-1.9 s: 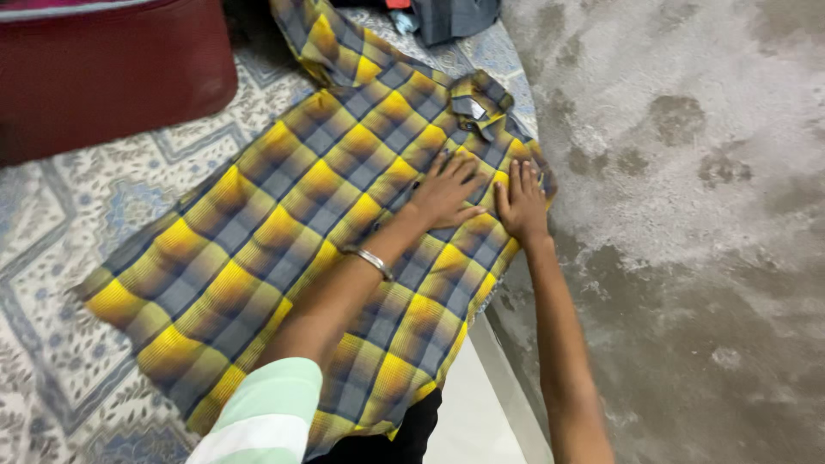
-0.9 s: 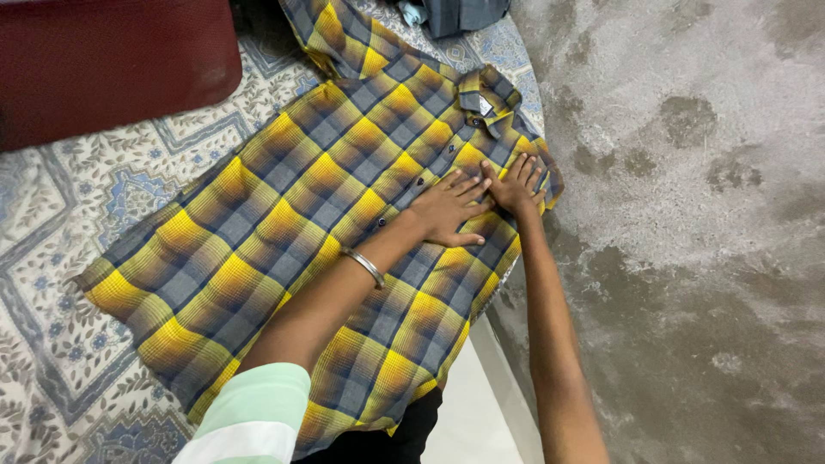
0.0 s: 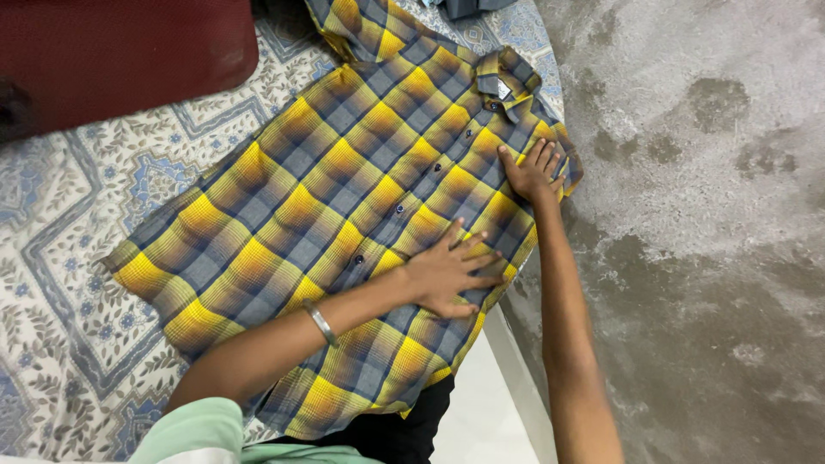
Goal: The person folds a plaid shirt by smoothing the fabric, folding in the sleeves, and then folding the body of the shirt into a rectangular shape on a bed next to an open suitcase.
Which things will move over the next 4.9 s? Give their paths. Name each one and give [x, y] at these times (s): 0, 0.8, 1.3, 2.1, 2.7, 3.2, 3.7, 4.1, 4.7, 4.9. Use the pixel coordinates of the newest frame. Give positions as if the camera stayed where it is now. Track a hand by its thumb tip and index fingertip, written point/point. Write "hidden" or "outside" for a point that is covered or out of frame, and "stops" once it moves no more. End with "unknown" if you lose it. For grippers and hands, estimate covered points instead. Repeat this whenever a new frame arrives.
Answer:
left hand: [474, 312]/[502, 278] [435, 384]/[472, 356] [446, 297]/[451, 234] [406, 371]/[409, 301] [397, 384]/[396, 321] [439, 332]/[449, 276] [424, 381]/[444, 325] [385, 416]/[426, 362] [362, 447]/[400, 396] [362, 452]/[391, 408]

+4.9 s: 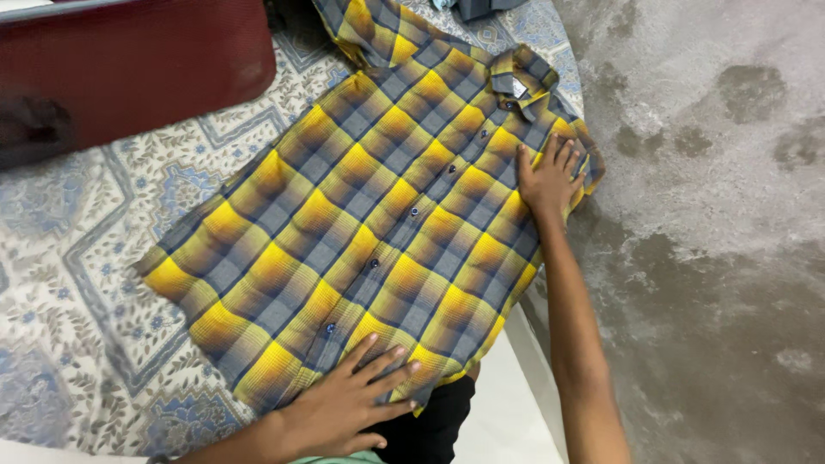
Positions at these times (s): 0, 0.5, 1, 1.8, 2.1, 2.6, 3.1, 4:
left hand: [386, 449]/[414, 406] [484, 350]/[496, 307] [458, 371]/[492, 334] [381, 436]/[404, 394] [358, 433]/[353, 409] outside [351, 446]/[363, 393] [403, 170]/[410, 175]
right hand: [522, 149]/[559, 135] [523, 149]/[558, 134] [521, 150]/[556, 137] [521, 151]/[556, 137] [521, 150]/[556, 136] [523, 152]/[555, 140] [453, 142]/[465, 124] [388, 91]/[405, 62]

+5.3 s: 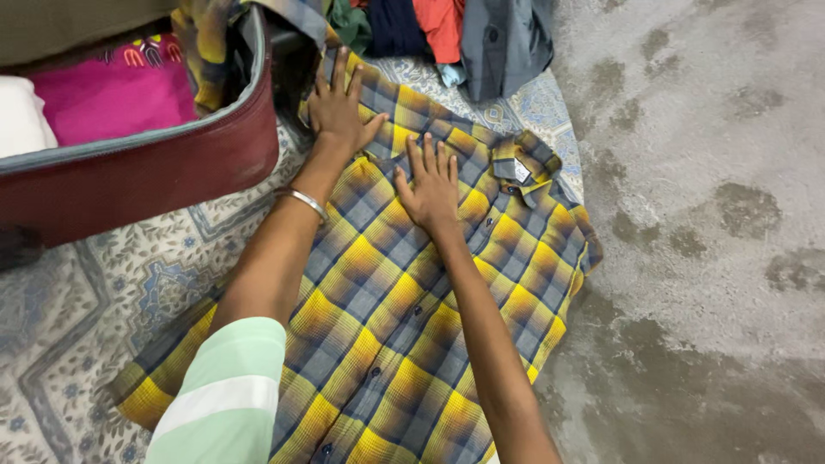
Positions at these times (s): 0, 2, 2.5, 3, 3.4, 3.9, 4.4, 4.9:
left hand: [386, 117]/[358, 62] outside unknown
right hand: [397, 171]/[411, 137] [398, 169]/[413, 138] [399, 168]/[415, 135] [473, 158]/[469, 137] [503, 167]/[501, 146] [478, 165]/[520, 153] [471, 170]/[525, 165] [407, 173]/[417, 153]

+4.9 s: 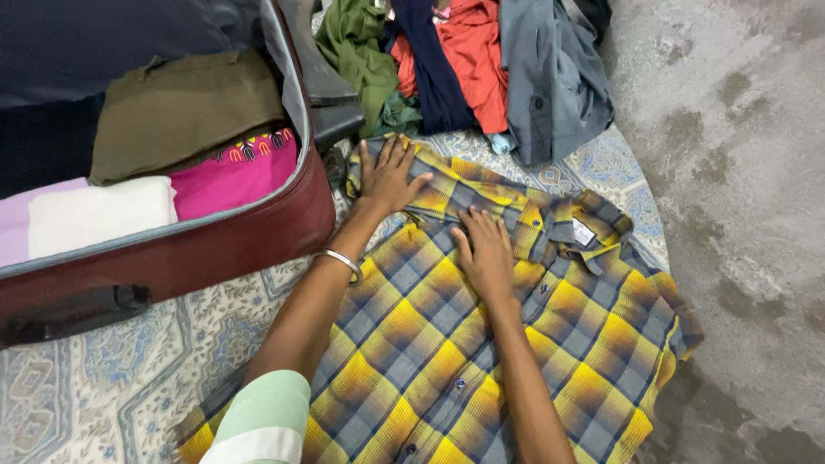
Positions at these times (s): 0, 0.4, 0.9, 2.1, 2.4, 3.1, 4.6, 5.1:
left hand: [429, 176]/[410, 142] [426, 177]/[410, 144] [425, 163]/[405, 126] [372, 149]/[363, 127] [404, 132]/[402, 128] [515, 207]/[515, 162] [429, 224]/[455, 191] [436, 230]/[451, 188]
right hand: [454, 230]/[465, 212] [470, 223]/[480, 206] [460, 227]/[481, 202] [462, 227]/[493, 204] [460, 226]/[491, 203] [506, 213]/[494, 206] [510, 210]/[506, 207] [520, 206]/[510, 203]

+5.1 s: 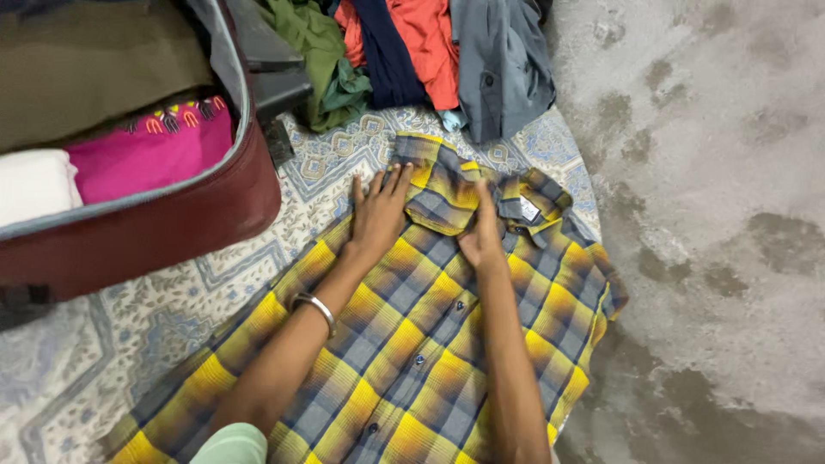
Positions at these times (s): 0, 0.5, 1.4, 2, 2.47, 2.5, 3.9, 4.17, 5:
yellow and grey plaid shirt: [398, 352] [402, 349] [406, 350] [409, 354] [404, 351] [404, 350] [404, 357] [403, 356] [390, 371]
left hand: [393, 208]/[408, 164] [392, 210]/[416, 169] [393, 211]/[418, 175] [416, 223]/[443, 193] [429, 225]/[451, 196] [429, 226]/[451, 197] [362, 238]/[365, 207] [320, 278]/[319, 263] [260, 385]/[254, 351]
right hand: [478, 183]/[466, 180] [487, 149]/[488, 148] [497, 166]/[503, 162] [516, 182]/[528, 161] [521, 192]/[535, 163] [521, 193]/[535, 164] [448, 249]/[463, 209] [451, 250]/[470, 215] [406, 247]/[400, 225]

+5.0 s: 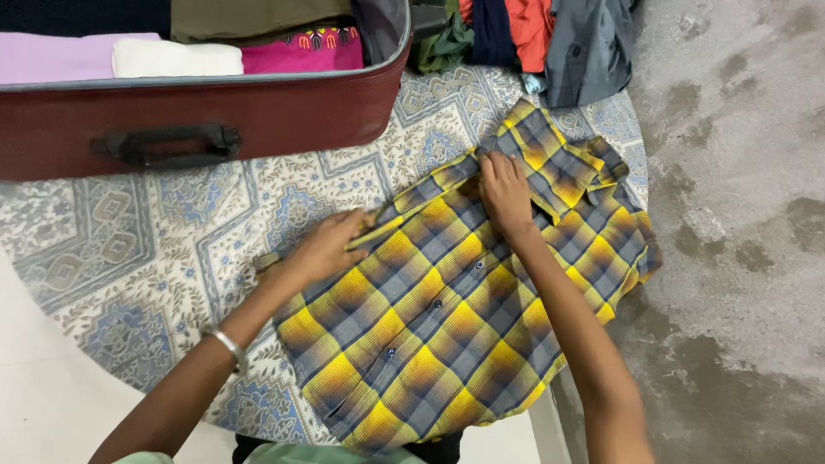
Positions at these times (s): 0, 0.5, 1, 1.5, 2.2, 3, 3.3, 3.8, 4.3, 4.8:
left hand: [366, 253]/[365, 226] [297, 305]/[321, 277] [276, 313]/[292, 284] [272, 325]/[290, 304] [275, 350]/[273, 329] [327, 310]/[329, 273] [328, 308]/[330, 272] [325, 294]/[328, 275] [351, 296]/[347, 258] [346, 313]/[332, 267]
right hand: [487, 180]/[487, 159] [498, 174]/[494, 156] [477, 193]/[469, 179] [444, 206]/[437, 185] [385, 267]/[385, 248] [527, 200]/[545, 161] [550, 201]/[544, 183] [510, 202]/[515, 190] [436, 192]/[465, 158] [450, 189]/[478, 163]

